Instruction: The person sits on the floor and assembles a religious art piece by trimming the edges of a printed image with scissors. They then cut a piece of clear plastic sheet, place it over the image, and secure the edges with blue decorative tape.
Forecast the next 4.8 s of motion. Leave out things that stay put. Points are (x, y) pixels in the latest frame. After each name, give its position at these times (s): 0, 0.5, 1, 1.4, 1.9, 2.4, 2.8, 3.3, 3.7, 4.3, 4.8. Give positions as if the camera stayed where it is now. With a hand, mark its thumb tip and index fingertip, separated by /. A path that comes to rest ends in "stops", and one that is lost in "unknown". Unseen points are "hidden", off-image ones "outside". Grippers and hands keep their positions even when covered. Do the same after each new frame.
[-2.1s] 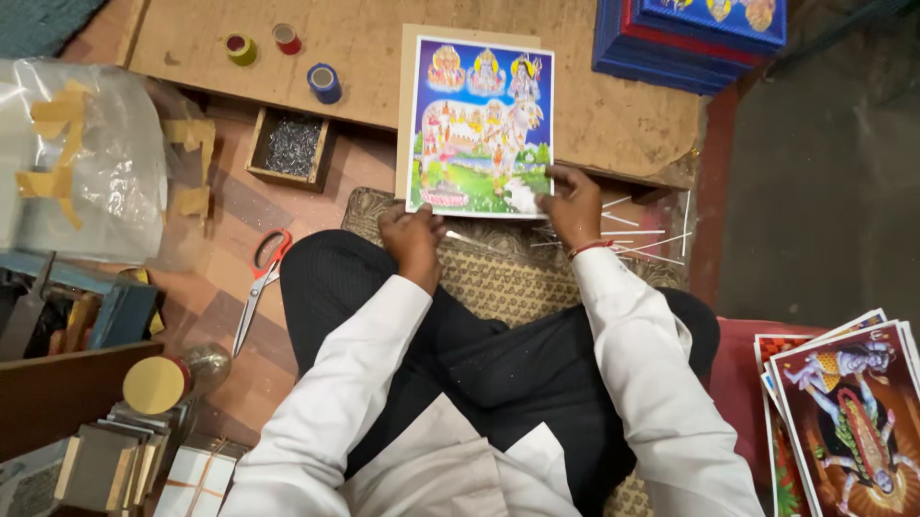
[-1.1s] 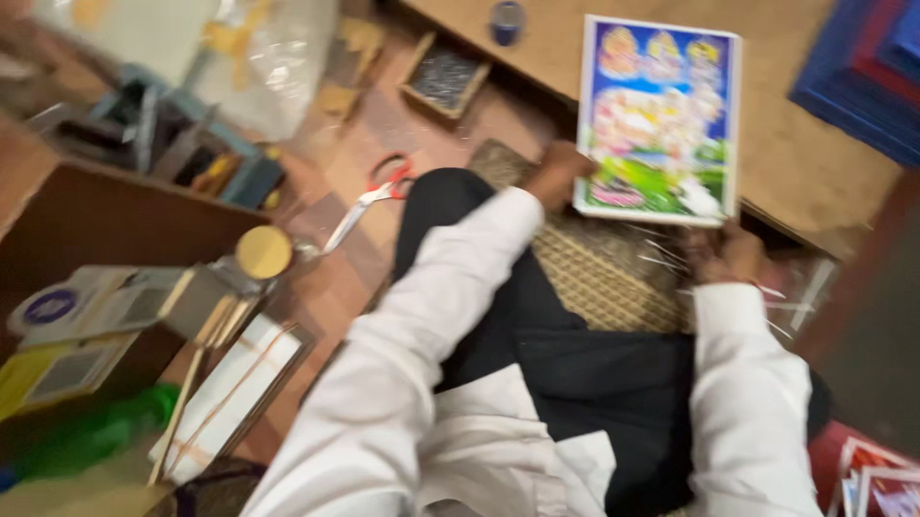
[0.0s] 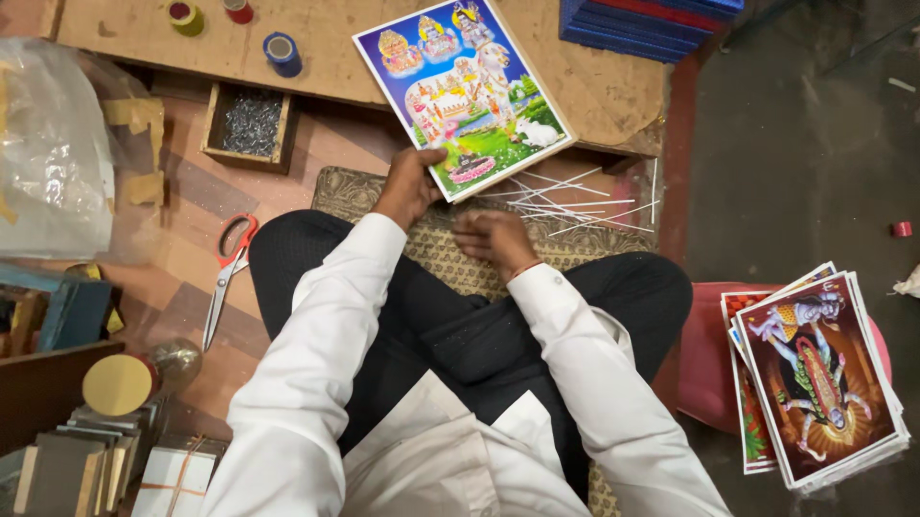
colorful cow and deities print: (463, 95) (464, 93) (474, 71) (452, 67) (441, 50) (405, 38) outside (387, 5) (399, 11) (416, 23) (432, 28)
tan cardboard backing sheet: (466, 98) (467, 95) hidden hidden hidden hidden outside (394, 5) (407, 11) (424, 24) (439, 28)
orange-handled scissors: (227, 271) (227, 271) (227, 271) (227, 271) (213, 244) (151, 169) (476, 163) (459, 174) (467, 181) (483, 151) (500, 136)
left hand: (444, 147)/(450, 144) (452, 149)/(455, 142) (468, 117)/(474, 107) (449, 112)/(454, 115) (441, 103)/(446, 101) (394, 84)/(407, 76) (398, 69)/(412, 53) (412, 83)/(423, 65) (423, 85)/(432, 66) (435, 93)/(447, 74) (446, 98)/(458, 83)
right hand: (471, 213)/(459, 218) (475, 199)/(461, 200) (426, 233)/(430, 225) (207, 214)/(188, 204) (207, 218)/(190, 213) (136, 184)/(107, 160) (435, 186)/(444, 154) (446, 188)/(438, 163) (440, 198)/(452, 175) (463, 166)/(468, 142) (489, 141)/(477, 123)

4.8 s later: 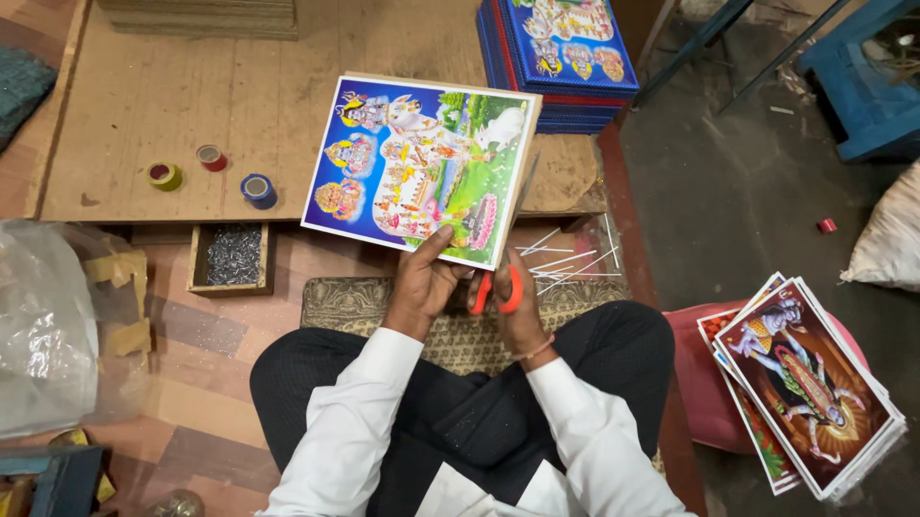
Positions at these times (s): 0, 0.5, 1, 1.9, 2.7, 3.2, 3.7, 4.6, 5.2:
colorful cow and deities print: (420, 168) (428, 170) (441, 172) (449, 177) (453, 185) (454, 190) (449, 193) (447, 192) (436, 199)
tan cardboard backing sheet: (424, 165) (434, 169) (446, 170) (453, 175) (457, 183) (458, 188) (452, 191) (452, 193) (436, 200)
orange-handled scissors: (505, 251) (515, 240) (536, 216) (551, 210) (558, 215) (554, 223) (552, 221) (525, 251) (504, 283)
left hand: (446, 228)/(452, 210) (452, 229)/(458, 207) (461, 233)/(464, 208) (469, 242)/(470, 219) (469, 248)/(473, 228) (463, 249)/(464, 228) (460, 251)/(460, 228) (441, 240)/(448, 217) (426, 249)/(426, 226)
right hand: (505, 268)/(481, 246) (511, 255)/(496, 234) (521, 220)/(514, 205) (532, 214)/(527, 205) (535, 215)/(532, 209) (545, 229)/(528, 222) (545, 229)/(520, 221) (511, 264)/(511, 257) (452, 340)/(457, 334)

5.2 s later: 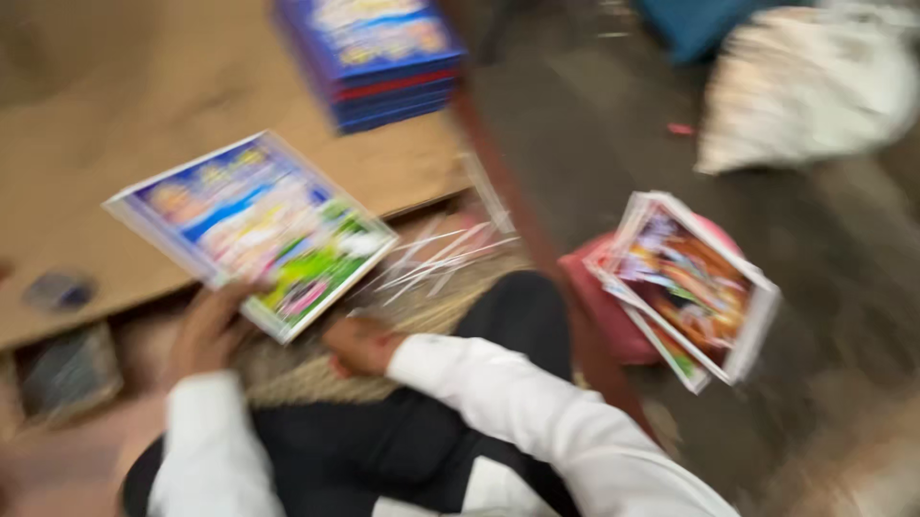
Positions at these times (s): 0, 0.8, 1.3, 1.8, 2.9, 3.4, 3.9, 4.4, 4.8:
colorful cow and deities print: (254, 230) (274, 207) (270, 205) (265, 204) (297, 209) (309, 232) (271, 247) stops
tan cardboard backing sheet: (259, 230) (273, 211) hidden hidden (249, 233) stops
orange-handled scissors: (371, 291) (356, 344) (356, 344) (356, 344) (356, 344) (356, 344) (351, 348) (382, 364) (417, 353)
left hand: (260, 289)/(257, 262) (293, 307)/(259, 272) (255, 304)/(247, 276) (249, 299)/(246, 283) (340, 293)/(334, 282) (253, 300)/(224, 307) (270, 319)/(260, 316) (320, 305)/(316, 300) (350, 294)/(350, 292)
right hand: (343, 366)/(347, 357) (381, 250)/(372, 214) (373, 250)/(371, 222) (369, 250)/(365, 228) (371, 225)/(374, 210) (372, 190)/(359, 179) (365, 363)/(362, 344) (378, 384)/(384, 368) (422, 358)/(405, 382)

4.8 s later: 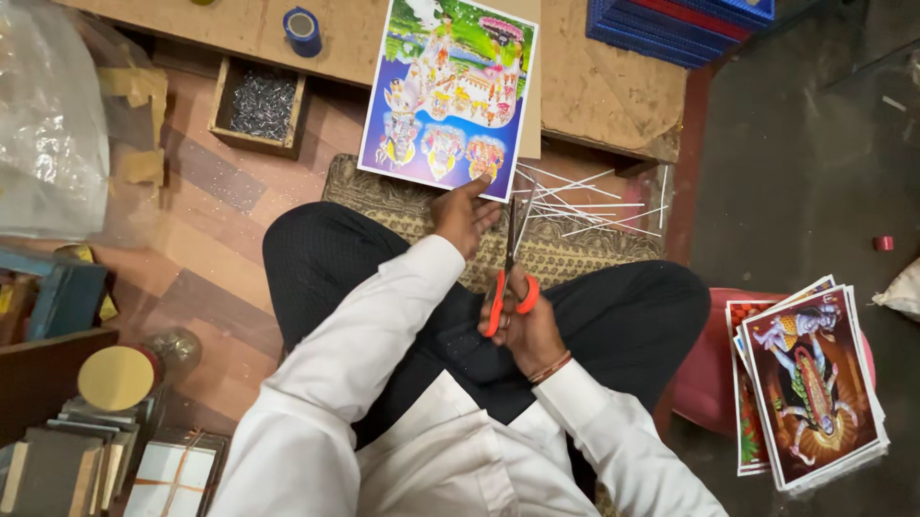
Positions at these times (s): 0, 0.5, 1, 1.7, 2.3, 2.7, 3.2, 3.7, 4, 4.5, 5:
colorful cow and deities print: (450, 92) (455, 95) (458, 100) (463, 102) (485, 113) (487, 114) (494, 114) (495, 115) (497, 119) stops
orange-handled scissors: (510, 266) (513, 244) (516, 246) (516, 250) (530, 242) (533, 242) (541, 231) (545, 230) (553, 214) (554, 212) (560, 202)
left hand: (486, 180)/(483, 180) (497, 177)/(496, 171) (498, 181)/(498, 176) (501, 184)/(501, 179) (516, 198)/(516, 192) (517, 200)/(516, 192) (522, 206)/(521, 201) stops
right hand: (523, 270)/(492, 280) (518, 251)/(495, 255) (516, 251)/(496, 252) (507, 258)/(498, 257) (527, 244)/(513, 255) (525, 243)/(512, 254) (543, 221)/(529, 241) (540, 223)/(530, 240) (552, 208)/(535, 221) (552, 204)/(537, 218) (557, 191)/(544, 209)

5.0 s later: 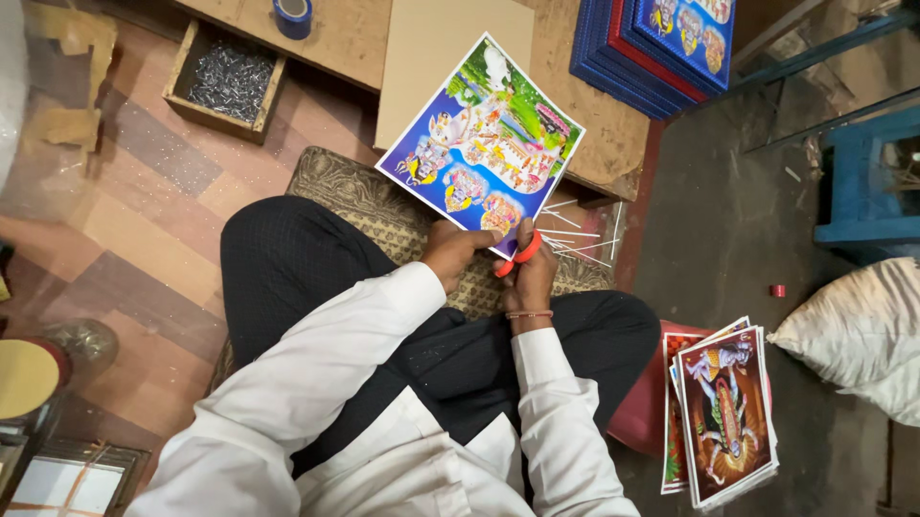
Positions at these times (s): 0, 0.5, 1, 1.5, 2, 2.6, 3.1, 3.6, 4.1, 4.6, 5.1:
colorful cow and deities print: (482, 148) (480, 156) (478, 166) (475, 167) (470, 173) (453, 147) (451, 127) (440, 116) (447, 121) stops
orange-handled scissors: (529, 230) (540, 222) (545, 217) (544, 217) (543, 221) (556, 234) (550, 236) (534, 257) (505, 274) stops
left hand: (496, 235)/(496, 223) (494, 245)/(489, 235) (487, 254)/(484, 241) (482, 256)/(478, 245) (472, 260)/(467, 245) (401, 170)/(385, 166) (417, 205)/(410, 199) (460, 205)/(459, 202) (498, 207)/(496, 199) stops
right hand: (531, 220)/(515, 235) (542, 212)/(528, 230) (544, 209)/(531, 226) (543, 207)/(531, 225) (541, 211)/(530, 229) (552, 222)/(538, 238) (541, 224)/(528, 237) (534, 260)/(508, 273) (513, 282)/(482, 281) (504, 281)/(483, 279) (497, 283)/(482, 285)

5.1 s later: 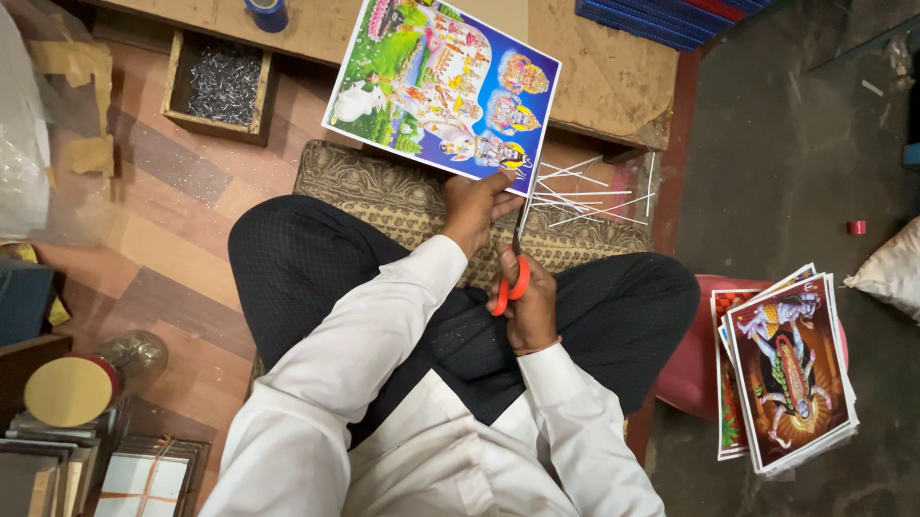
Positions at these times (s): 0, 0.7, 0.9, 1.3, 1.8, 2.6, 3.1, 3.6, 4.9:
colorful cow and deities print: (441, 86) (448, 89) (450, 90) (459, 94) (458, 96) (467, 106) (465, 104) (467, 108) (447, 67)
orange-handled scissors: (516, 247) (522, 233) (523, 234) (534, 224) (533, 221) (552, 203) (550, 199) (559, 188) (522, 204)
left hand: (508, 175)/(508, 165) (513, 179)/(515, 171) (513, 181)/(515, 174) (517, 188)/(518, 183) (521, 189)/(519, 189) (522, 200)/(519, 194) (520, 199)/(515, 194) (522, 204)/(515, 195) (379, 122)/(369, 81)
right hand: (508, 253)/(494, 257) (518, 237)/(503, 245) (516, 238)/(509, 258) (532, 222)/(519, 244) (534, 219)/(514, 227) (552, 197)/(535, 214) (553, 191)/(535, 207) (558, 180)/(542, 196) (511, 204)/(527, 198)

